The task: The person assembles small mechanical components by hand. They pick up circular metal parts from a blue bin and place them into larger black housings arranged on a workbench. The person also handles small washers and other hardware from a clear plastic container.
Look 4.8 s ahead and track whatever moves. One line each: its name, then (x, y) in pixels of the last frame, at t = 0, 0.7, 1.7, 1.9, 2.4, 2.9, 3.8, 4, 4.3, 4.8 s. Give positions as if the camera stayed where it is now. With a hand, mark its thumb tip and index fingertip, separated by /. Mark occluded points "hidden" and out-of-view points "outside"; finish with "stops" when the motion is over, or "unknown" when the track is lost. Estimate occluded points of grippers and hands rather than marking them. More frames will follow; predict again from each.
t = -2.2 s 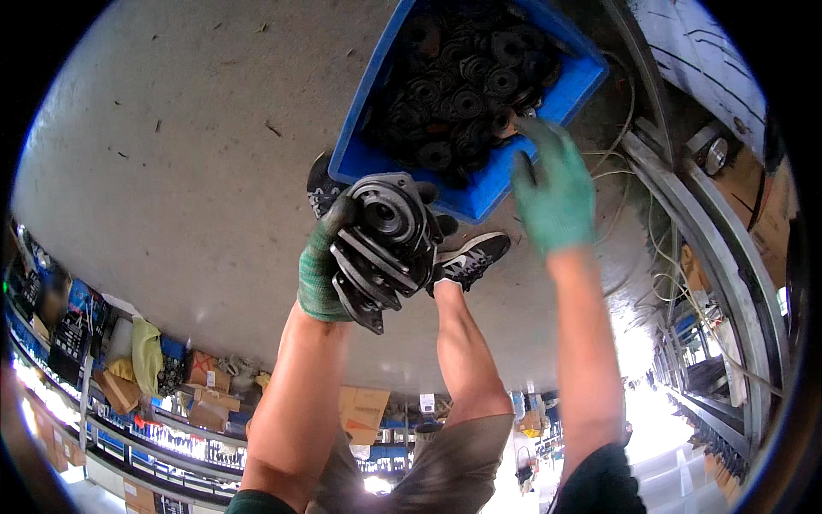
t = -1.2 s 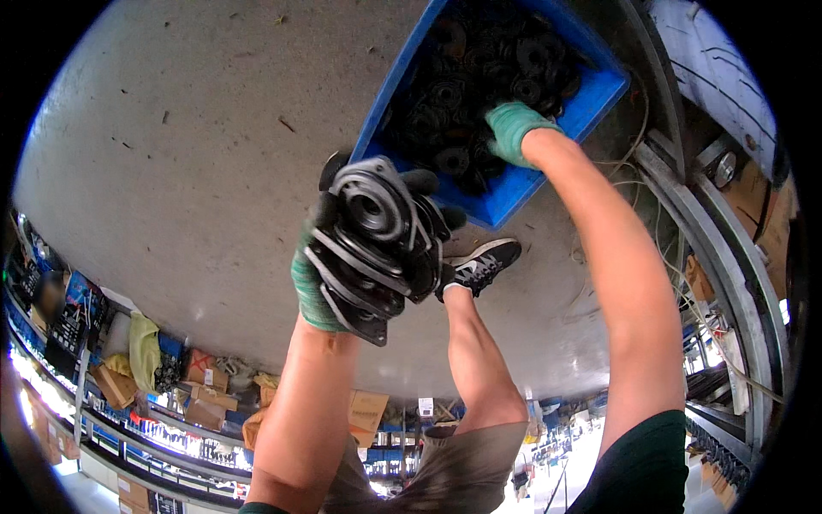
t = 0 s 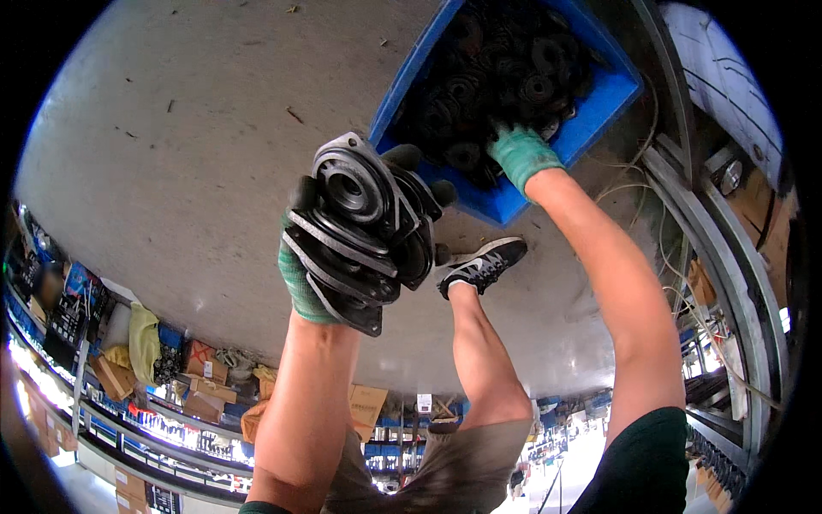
large stack of dark metal plates: (360, 231) (359, 228) (373, 303) (427, 437) outside hidden hidden hidden hidden hidden
stack of dark metal plates: hidden hidden (579, 263) (628, 419) outside (715, 502) hidden (741, 470) (753, 438) (748, 449)
left hand: (349, 172)/(370, 174) (349, 172)/(372, 173) (377, 276)/(429, 223) (452, 450)/(478, 361) outside outside unknown
right hand: (491, 143)/(495, 126) (485, 140)/(479, 122) (589, 298)/(573, 226) (645, 443)/(648, 387) outside (714, 504)/(723, 494) unknown

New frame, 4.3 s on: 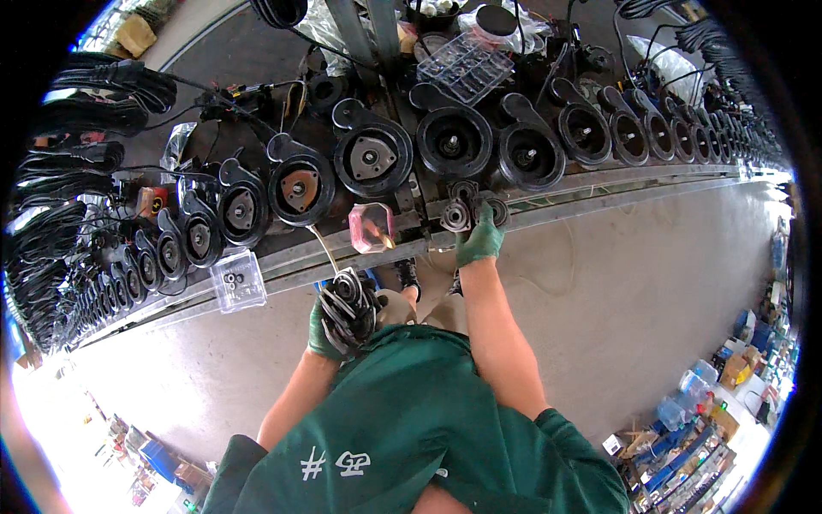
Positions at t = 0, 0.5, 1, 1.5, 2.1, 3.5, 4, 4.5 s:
large stack of dark metal plates: (348, 308) (350, 306) (356, 300) (361, 304) (360, 297) (473, 321) (447, 309) (426, 305)
stack of dark metal plates: (470, 209) (475, 215) (511, 208) (543, 204) (571, 217) (565, 208) (570, 217) (592, 196)
left hand: (375, 304)/(365, 296) (374, 302)/(367, 290) (379, 304)/(379, 289) (383, 301)/(376, 289) (389, 302)/(377, 287) (502, 308)/(485, 295) (477, 299)/(465, 290) (444, 291)/(428, 273)
right hand: (485, 202)/(489, 195) (489, 205)/(487, 193) (529, 194)/(541, 193) (543, 194)/(551, 188) (580, 220)/(581, 201) (554, 185)/(551, 197) (574, 207)/(564, 203) (583, 176)/(581, 181)

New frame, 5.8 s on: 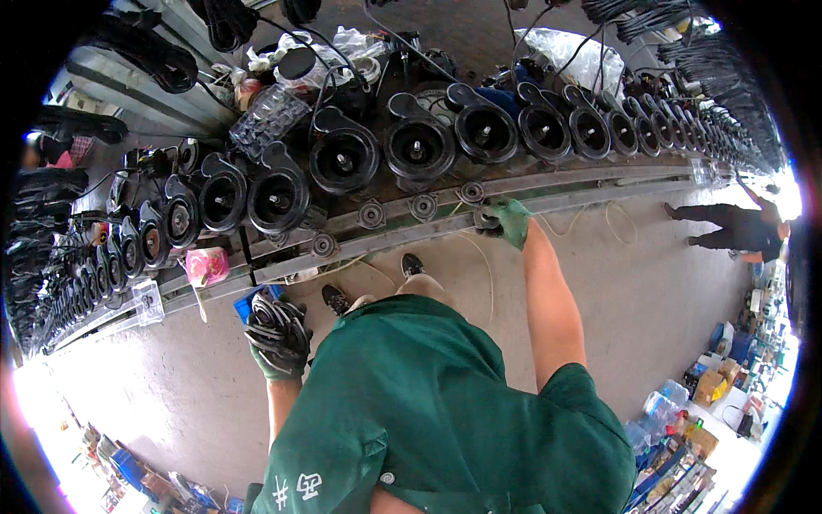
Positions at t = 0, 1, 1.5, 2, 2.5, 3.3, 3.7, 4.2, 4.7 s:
large stack of dark metal plates: (277, 332) (322, 320) (371, 314) (466, 303) (486, 284) (534, 260) (555, 217) (546, 207) (549, 210)
small stack of dark metal plates: hidden hidden hidden hidden (535, 288) (583, 194) (567, 186) (566, 193) (567, 199)
left hand: (296, 317)/(280, 304) (341, 308)/(326, 291) (379, 303)/(382, 284) (440, 293)/(457, 277) (462, 276)/(479, 257) (518, 243)/(531, 234) (542, 201)/(555, 199) (536, 190)/(552, 188) (533, 192)/(549, 191)
right hand: (483, 208)/(478, 205) (499, 207)/(503, 183) (464, 218)/(471, 192) (467, 334)/(468, 288) (537, 277)/(517, 263) (580, 185)/(577, 175) (564, 180)/(565, 165) (561, 190)/(552, 178) (560, 191)/(551, 177)

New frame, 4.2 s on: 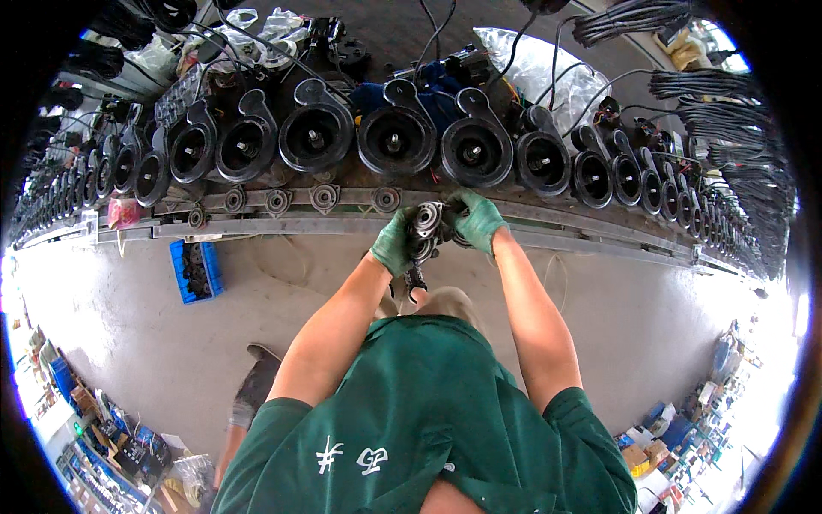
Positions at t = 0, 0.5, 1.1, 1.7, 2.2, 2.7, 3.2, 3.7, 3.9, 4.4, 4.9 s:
large stack of dark metal plates: (425, 231) (423, 236) (417, 239) (413, 256) (422, 260) (434, 258) (499, 251) (520, 272) (525, 274) (600, 253) (617, 227)
small stack of dark metal plates: (457, 221) (455, 229) (497, 228) (531, 223) (531, 221) (535, 234) (568, 215) hidden hidden hidden hidden
round metal flange plate: hidden hidden (479, 208) (497, 208) stops
round metal flange plate: hidden hidden hidden hidden hidden hidden hidden (579, 250) (599, 227) (604, 216) (604, 216)
left hand: (417, 210)/(441, 211) (411, 211)/(433, 215) (401, 217)/(425, 217) (397, 234)/(419, 228) (407, 241)/(429, 233) (423, 234)/(444, 232) (496, 225)/(501, 229) (527, 250)/(531, 244) (531, 257)/(533, 246) (600, 241)/(595, 225) (622, 224)/(623, 218)
right hand: (449, 217)/(445, 200) (446, 217)/(444, 199) (500, 208)/(487, 200) (541, 212)/(536, 200) (528, 214)/(531, 201) (537, 226)/(540, 208) (565, 213)/(571, 197) (579, 243)/(575, 235) (601, 221)/(598, 213) (618, 254)/(603, 239) (618, 236)/(620, 218)

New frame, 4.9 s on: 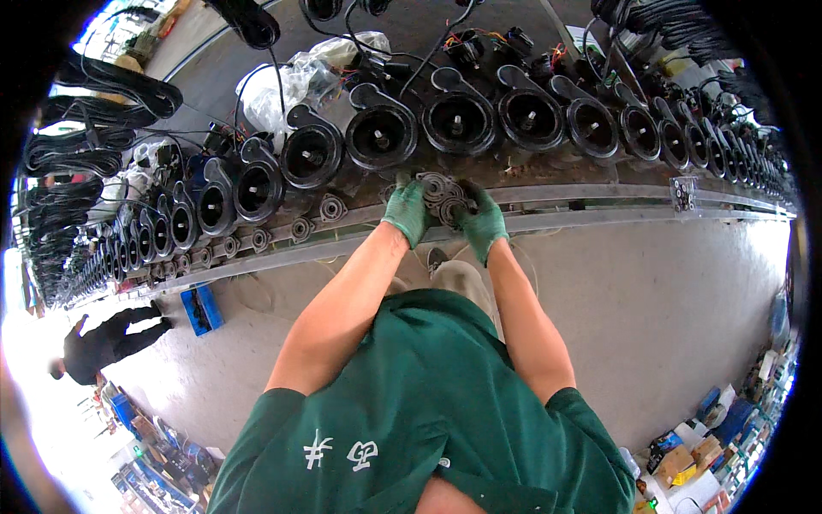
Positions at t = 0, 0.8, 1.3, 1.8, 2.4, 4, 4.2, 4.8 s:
round metal flange plate: hidden (494, 189) (514, 185) hidden hidden hidden hidden hidden
round metal flange plate: hidden (571, 183) (550, 178) stops
left hand: (435, 192)/(445, 183) (491, 188)/(493, 173) (505, 199)/(500, 169) (351, 306)/(349, 287) (303, 437)/(301, 431) (161, 315)/(164, 313) (170, 301)/(172, 297) (187, 281)/(192, 282)
right hand: (454, 208)/(459, 182) (560, 194)/(561, 173) (557, 214)/(566, 197) (436, 261)/(431, 252) (339, 302)/(338, 293) (198, 337)/(199, 335) (205, 340)/(211, 341) (212, 335)/(218, 335)

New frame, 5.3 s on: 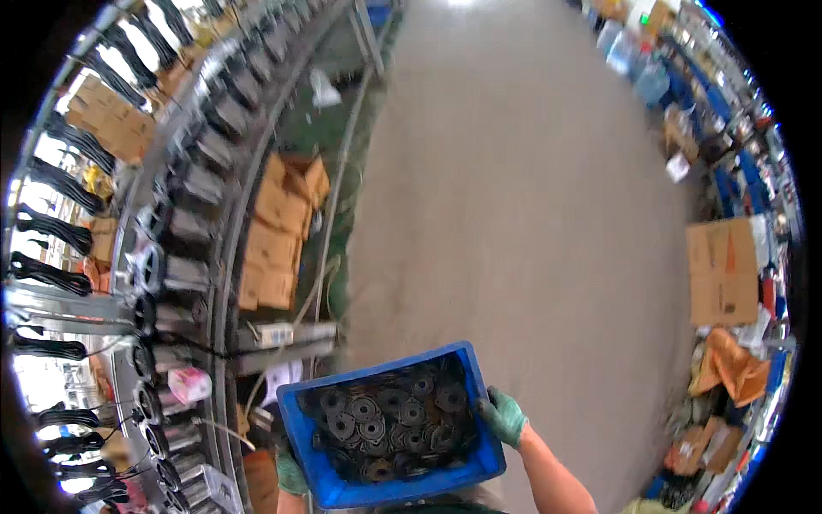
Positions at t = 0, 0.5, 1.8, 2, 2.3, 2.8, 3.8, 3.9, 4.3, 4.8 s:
blue plastic bin of metal plates: (390, 425) (529, 127) outside outside outside outside outside outside outside outside
left hand: (281, 424)/(308, 413) (376, 106)/(411, 119) outside outside outside outside outside outside outside outside
right hand: (478, 402)/(482, 397) (660, 150)/(621, 160) outside outside outside outside outside stops

